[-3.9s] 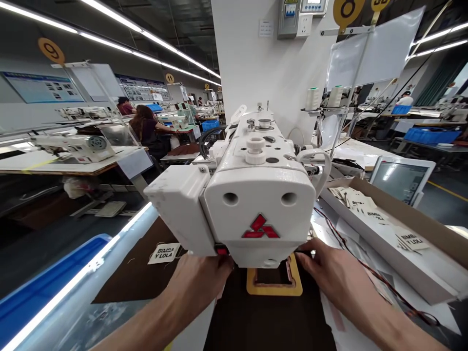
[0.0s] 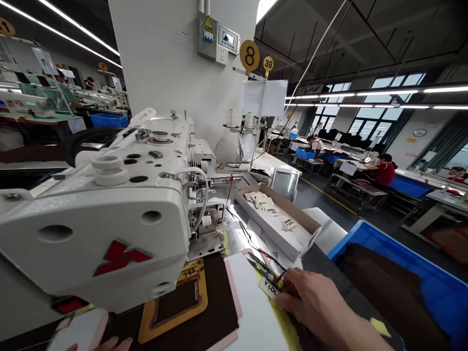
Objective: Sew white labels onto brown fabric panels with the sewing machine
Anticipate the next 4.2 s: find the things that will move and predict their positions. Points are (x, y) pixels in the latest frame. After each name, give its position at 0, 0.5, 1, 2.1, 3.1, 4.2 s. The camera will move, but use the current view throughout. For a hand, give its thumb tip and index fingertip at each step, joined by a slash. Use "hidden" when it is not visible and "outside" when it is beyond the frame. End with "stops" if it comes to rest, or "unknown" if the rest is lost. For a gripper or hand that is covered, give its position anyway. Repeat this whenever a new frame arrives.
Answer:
white BIMBA Y LOLA label: (271, 289) (275, 295) outside outside outside (173, 312)
brown fabric panel: (179, 312) (179, 312) (179, 312) (179, 312) (179, 312) (182, 344)
right hand: (285, 287)/(290, 293) (291, 287)/(298, 305) outside (184, 350)/outside outside (183, 294)/(182, 296)

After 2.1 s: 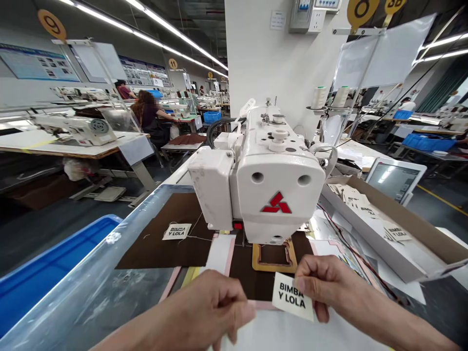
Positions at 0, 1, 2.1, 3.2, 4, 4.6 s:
white BIMBA Y LOLA label: (293, 296) (286, 318) (276, 253) stops
brown fabric panel: (269, 273) (269, 273) (281, 278) (271, 276) (270, 277) (274, 276)
left hand: (251, 317)/(243, 337) (252, 270)/(235, 293) (258, 288)/(269, 263) (254, 289)/(266, 255) (256, 289)/(268, 256) (254, 287)/(266, 265)
right hand: (294, 281)/(305, 298) (289, 304)/(302, 316) (282, 244)/(281, 245) (277, 283)/(275, 258) (270, 285)/(271, 250) (286, 295)/(282, 261)

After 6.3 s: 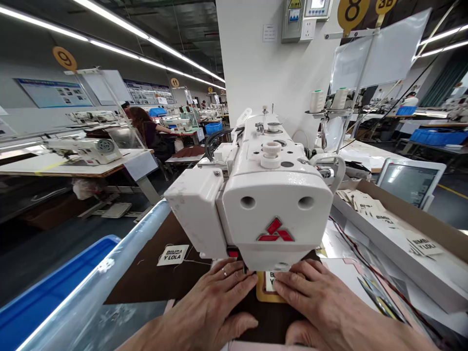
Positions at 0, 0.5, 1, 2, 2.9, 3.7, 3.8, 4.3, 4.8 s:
white BIMBA Y LOLA label: (273, 281) (274, 282) (277, 281) (275, 282) (275, 283) (273, 278) (271, 275) (275, 274) (279, 273)
brown fabric panel: (272, 308) (273, 309) (275, 309) (276, 311) (274, 309) (271, 302) (271, 296) (270, 292) (274, 296)
left hand: (245, 319)/(258, 279) (246, 322)/(260, 282) (250, 318)/(272, 286) (249, 315)/(269, 289) (247, 319)/(269, 288) (252, 301)/(269, 278) (253, 297)/(268, 275) (247, 299)/(260, 277) (240, 304)/(256, 279)
right hand: (285, 336)/(272, 287) (285, 337)/(274, 287) (288, 331)/(278, 282) (286, 336)/(275, 282) (287, 332)/(274, 285) (282, 317)/(272, 281) (281, 311)/(275, 282) (281, 305)/(278, 280) (299, 307)/(290, 271)

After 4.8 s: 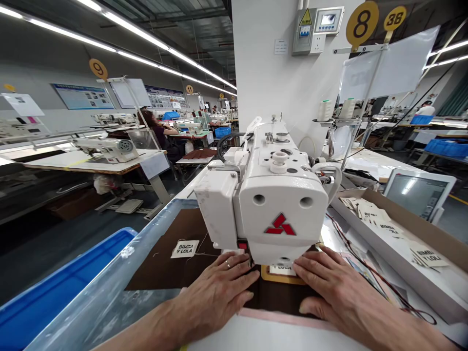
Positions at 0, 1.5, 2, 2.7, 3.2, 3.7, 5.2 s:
white BIMBA Y LOLA label: (282, 270) (274, 274) (272, 276) (267, 277) (270, 277) hidden (283, 271)
brown fabric panel: (276, 291) (269, 298) (272, 300) (277, 299) (280, 301) (277, 283) (283, 296)
left hand: (244, 295)/(260, 274) (263, 319)/(276, 280) (258, 316)/(275, 283) (255, 321)/(275, 281) (253, 312)/(276, 283) (256, 297)/(271, 268) (248, 306)/(258, 288)
right hand: (299, 301)/(291, 268) (275, 340)/(272, 292) (288, 340)/(279, 299) (313, 341)/(306, 303) (313, 337)/(305, 302) (315, 334)/(309, 292) (318, 317)/(308, 301)

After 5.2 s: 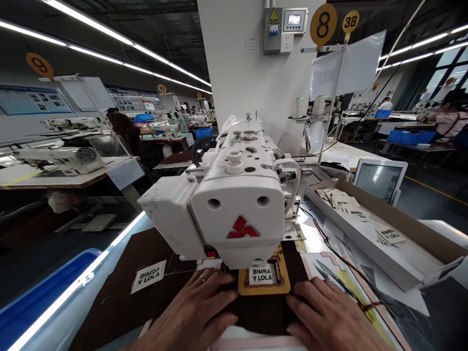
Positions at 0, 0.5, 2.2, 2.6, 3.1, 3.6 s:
white BIMBA Y LOLA label: (262, 274) (259, 281) (162, 252) stops
brown fabric panel: (262, 300) (256, 303) (152, 265) stops
left hand: (228, 317)/(238, 296) (211, 310)/(222, 317) outside/(264, 334) outside/(265, 302) outside/(260, 292) (240, 348)/(260, 286)
right hand: (295, 316)/(287, 300) (282, 322)/(283, 327) (290, 339)/(294, 333) (290, 337)/(275, 315) (282, 345)/(270, 303) (283, 335)/(271, 301)

